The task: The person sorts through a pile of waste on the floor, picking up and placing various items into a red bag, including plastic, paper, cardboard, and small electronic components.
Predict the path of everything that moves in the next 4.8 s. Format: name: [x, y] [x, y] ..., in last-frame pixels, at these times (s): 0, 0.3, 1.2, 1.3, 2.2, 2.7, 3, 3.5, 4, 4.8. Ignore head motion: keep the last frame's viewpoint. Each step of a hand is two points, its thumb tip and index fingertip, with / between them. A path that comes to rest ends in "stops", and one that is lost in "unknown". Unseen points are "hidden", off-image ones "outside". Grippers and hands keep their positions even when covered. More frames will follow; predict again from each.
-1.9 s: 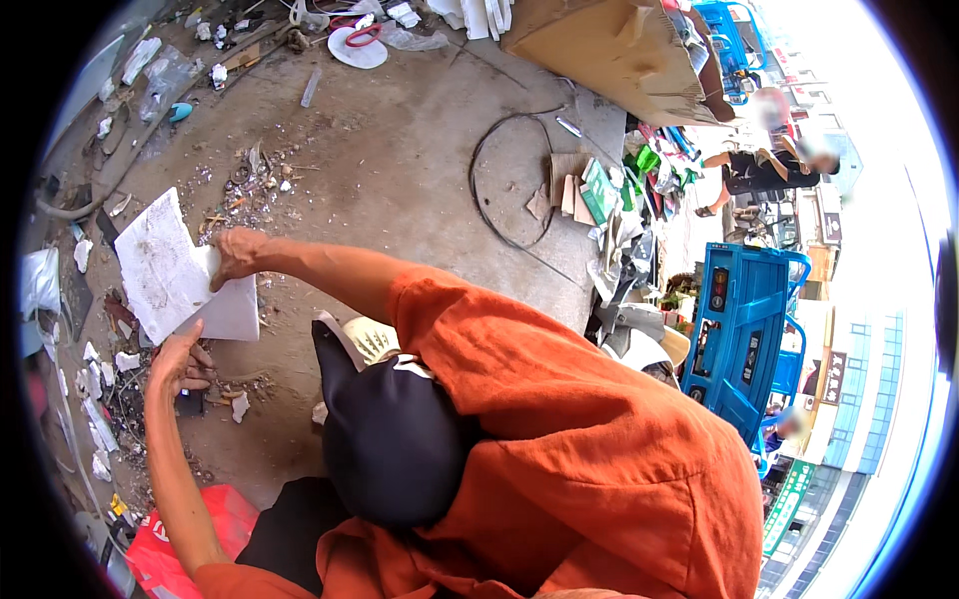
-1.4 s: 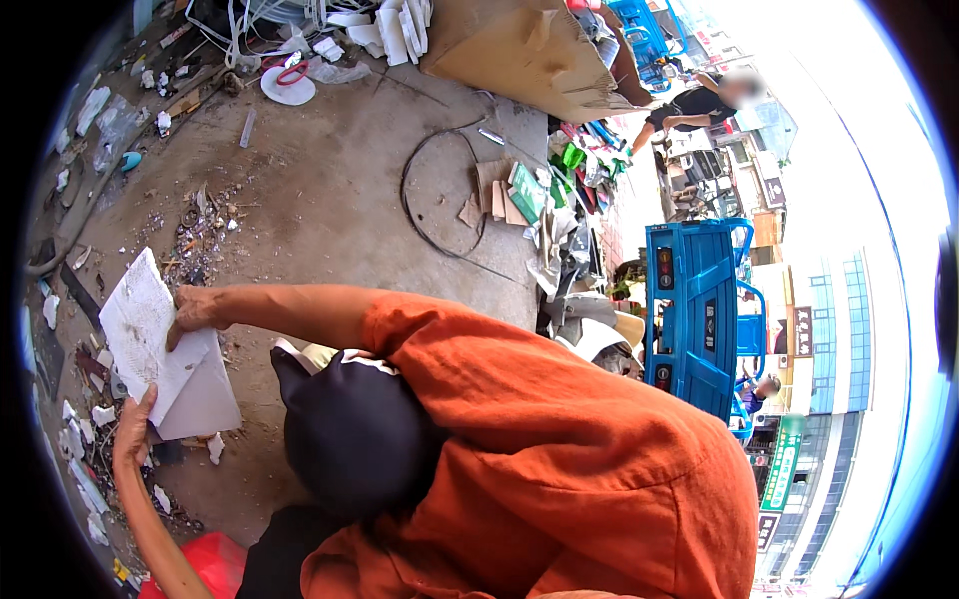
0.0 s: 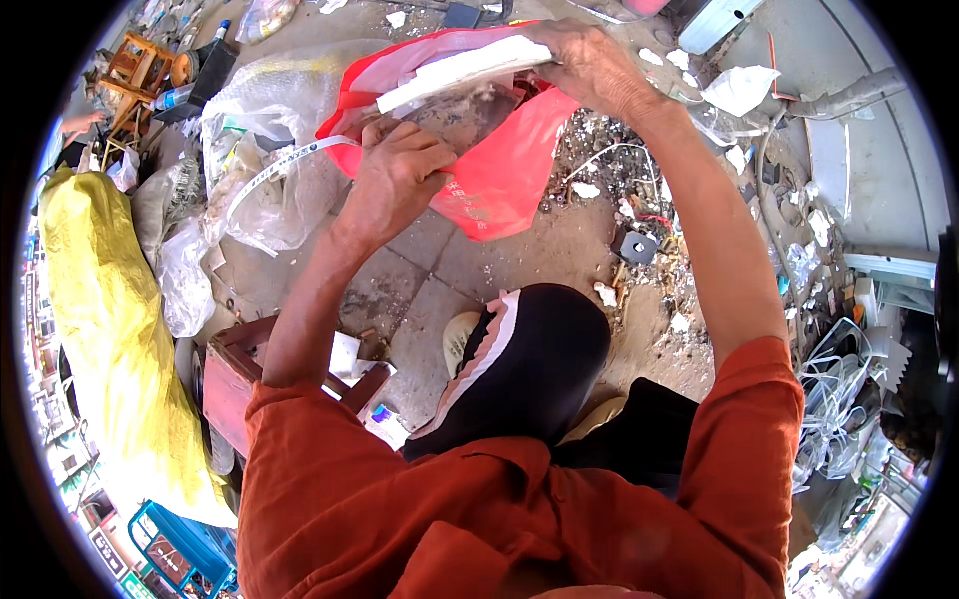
white foam sheets: [462, 72] [394, 101] [465, 82] stops
red tote bag: [457, 135] [445, 116] [480, 104] stops
crumpled clear plastic packaging: [802, 267] [802, 267] hidden hidden [773, 255] [808, 227] [798, 221] [786, 182] [750, 148] [793, 219]
small dark gray plate: hidden hidden hidden hidden [766, 168] [766, 168] [766, 168] [766, 168] [744, 151] [793, 207]
long white plastic strap: hidden hidden hidden hidden [770, 184] [770, 184] [770, 184] [770, 184] [751, 167] [754, 174]
long black flat strip: [733, 203] [733, 203] [733, 203] [733, 203] [733, 203] [733, 203] [733, 203] [733, 203] [733, 203] [709, 193]
left hand: [438, 180]/[445, 162] [456, 190]/[464, 180] [518, 167]/[545, 140] [586, 191]/[615, 166] [696, 172]/[677, 148] [703, 171]/[695, 135] [703, 171]/[695, 138] [707, 171]/[699, 140] [708, 170]/[700, 143] [696, 142]/[687, 129]
right hand: [549, 62]/[535, 43] [470, 84]/[465, 73] [713, 196]/[709, 188] [735, 255]/[729, 248] [777, 260]/[801, 240] [815, 233]/[824, 227] [799, 230]/[814, 217] [790, 182]/[785, 183] [734, 162]/[751, 148] [787, 207]/[789, 210]

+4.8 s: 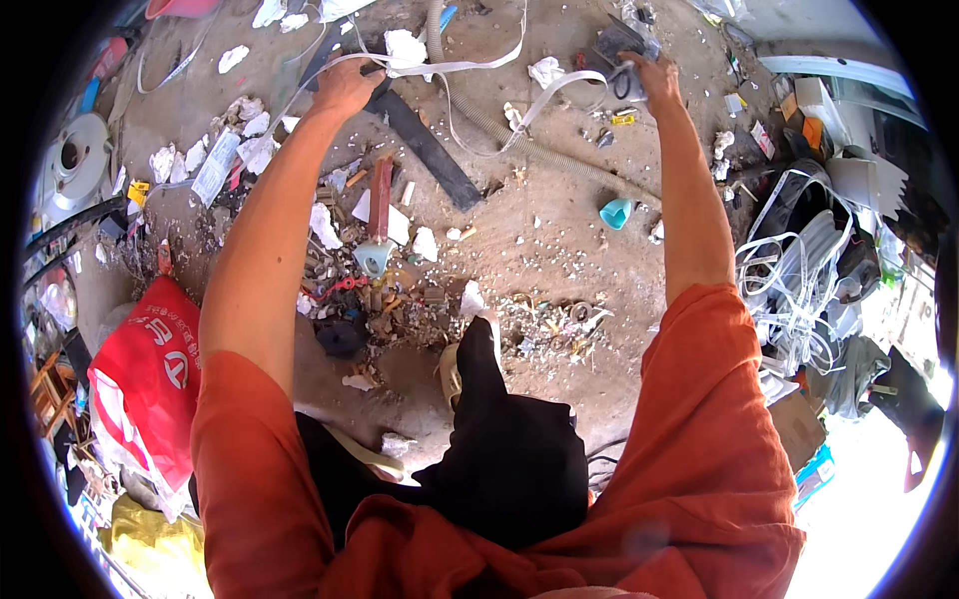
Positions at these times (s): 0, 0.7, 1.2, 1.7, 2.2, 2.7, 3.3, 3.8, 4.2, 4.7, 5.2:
red tote bag: [147, 382] [147, 382] [147, 382] [166, 391] [161, 398] [158, 396] [154, 403] [153, 399] [155, 405] [152, 388] [152, 388]
crumpled clear plastic packaging: [629, 63] [609, 97] [579, 97] [91, 415] [149, 349] [119, 349] stops
small dark gray plate: [614, 48] [597, 72] [546, 100] [175, 305] [119, 376] [98, 369] stops
long white plastic strap: [472, 66] [442, 60] stops
printed paper label: [216, 166] [216, 166] [216, 166] [216, 166] [216, 166] [226, 152] [236, 139] [160, 194] [94, 432] [118, 399] [118, 399]
left hand: [377, 79]/[364, 66] [382, 146]/[374, 110] [245, 409]/[230, 366] [200, 467]/[186, 439] [200, 471]/[197, 472] [186, 470]/[183, 470] [151, 443]/[148, 435] [166, 455]/[152, 438] [171, 459]/[156, 440] [160, 441]/[149, 425] [158, 430]/[149, 416]
right hand: [610, 48]/[621, 46] [603, 91]/[610, 78] [589, 60]/[575, 27] [76, 454]/[72, 442] [126, 365]/[125, 347] [97, 395]/[104, 371] [274, 153]/[289, 108] [160, 232]/[161, 198] [86, 411]/[63, 371] [265, 112]/[236, 97] [228, 120]/[221, 112]

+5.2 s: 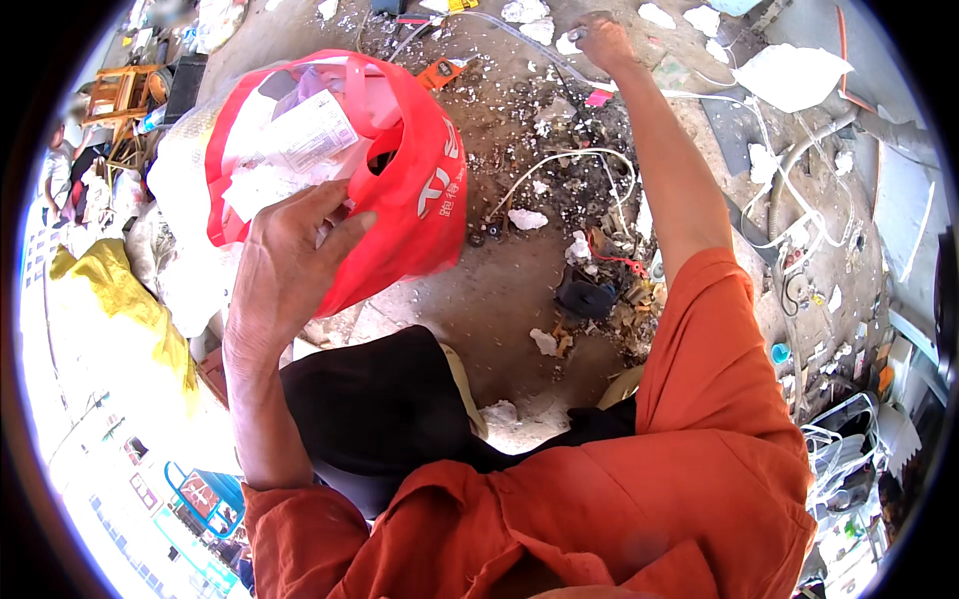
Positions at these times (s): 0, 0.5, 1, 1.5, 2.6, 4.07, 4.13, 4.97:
red tote bag: [345, 172] [337, 171] [331, 157] [318, 170] [325, 207] [382, 255] [383, 262] [404, 213]
white paper scraps: [569, 42] [518, 23] [499, 15] outside [237, 124] hidden hidden hidden
left hand: [360, 224]/[345, 197] [365, 228]/[347, 204] [369, 236]/[356, 204] [372, 242]/[351, 222] [345, 270]/[332, 214] [366, 221]/[332, 234] [391, 238]/[353, 240] [547, 293]/[523, 265]
right hand: [578, 42]/[574, 29] [533, 41]/[545, 17] [499, 41]/outside [516, 19]/[521, 9] outside [599, 91]/[598, 73] [606, 111]/[613, 88] [675, 223]/[676, 203]

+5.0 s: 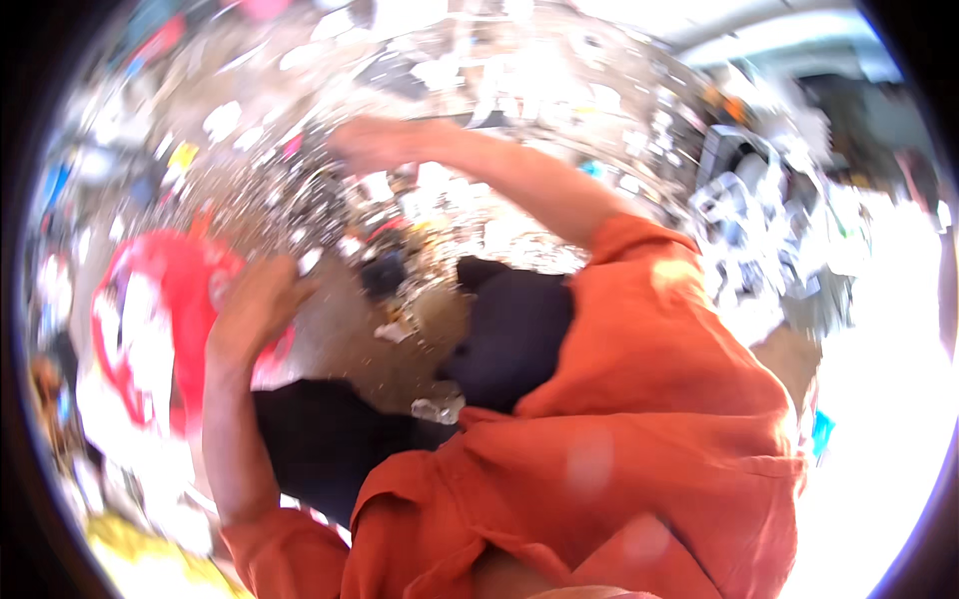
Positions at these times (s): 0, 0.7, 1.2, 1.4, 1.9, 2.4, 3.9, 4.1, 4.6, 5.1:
long white plastic strap: [465, 70] [465, 70] [465, 70] [465, 70] [465, 70] [465, 70] [465, 70] [465, 70] [447, 188] [438, 110]
crumpled white tissue: [431, 77] [431, 77] [431, 77] [431, 77] [431, 77] [431, 77] [427, 190] [467, 160] [419, 164] [314, 145]
left hand: [303, 291]/[286, 289] [333, 240]/[314, 245] [333, 236]/[319, 245] [325, 242]/[313, 248] [316, 264]/[305, 265] [309, 314]/[298, 302] [456, 212]/[440, 108] [502, 200]/[467, 93] [447, 161]/[443, 153] [325, 140]/[309, 121]
right hand: [354, 177]/[352, 165] [709, 279]/[704, 277] [720, 241]/[715, 238] [642, 254]/[641, 244] [589, 156]/[584, 151] [501, 100]/[499, 69] [436, 187]/[425, 150] [457, 165]/[445, 134] [449, 159]/[439, 151] [520, 15]/outside

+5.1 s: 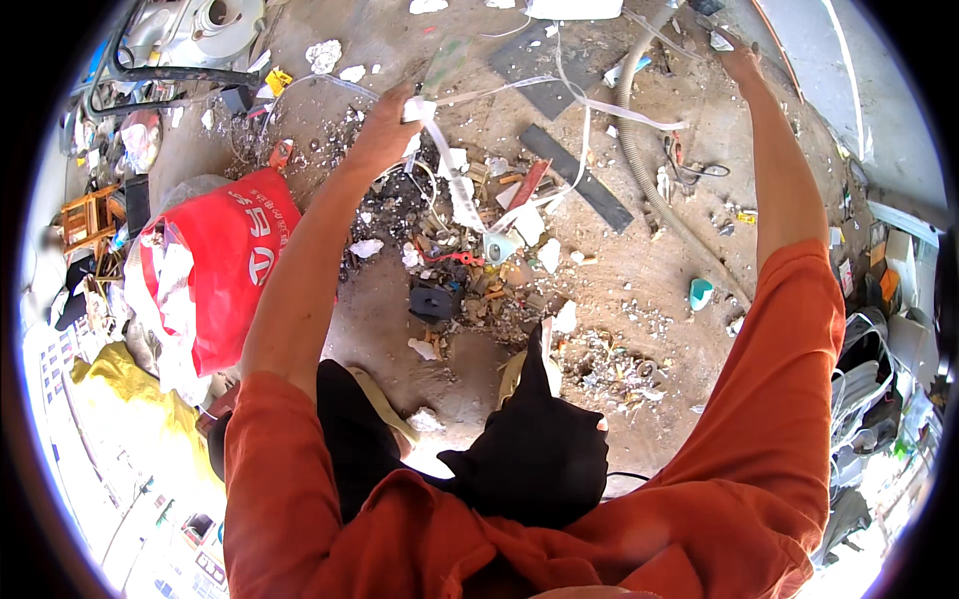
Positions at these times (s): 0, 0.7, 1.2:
long white plastic strap: [577, 127] [603, 99] [579, 87]
crumpled white tissue: [418, 109] [457, 91] [452, 81]
crumpled white paper wad: [722, 40] [644, 153] [680, 255]
left hand: [421, 120]/[410, 89] [468, 114]/[464, 83] [438, 112]/[442, 80]
right hand: [720, 49]/[718, 23] [653, 136]/[646, 109] [696, 235]/[680, 221]

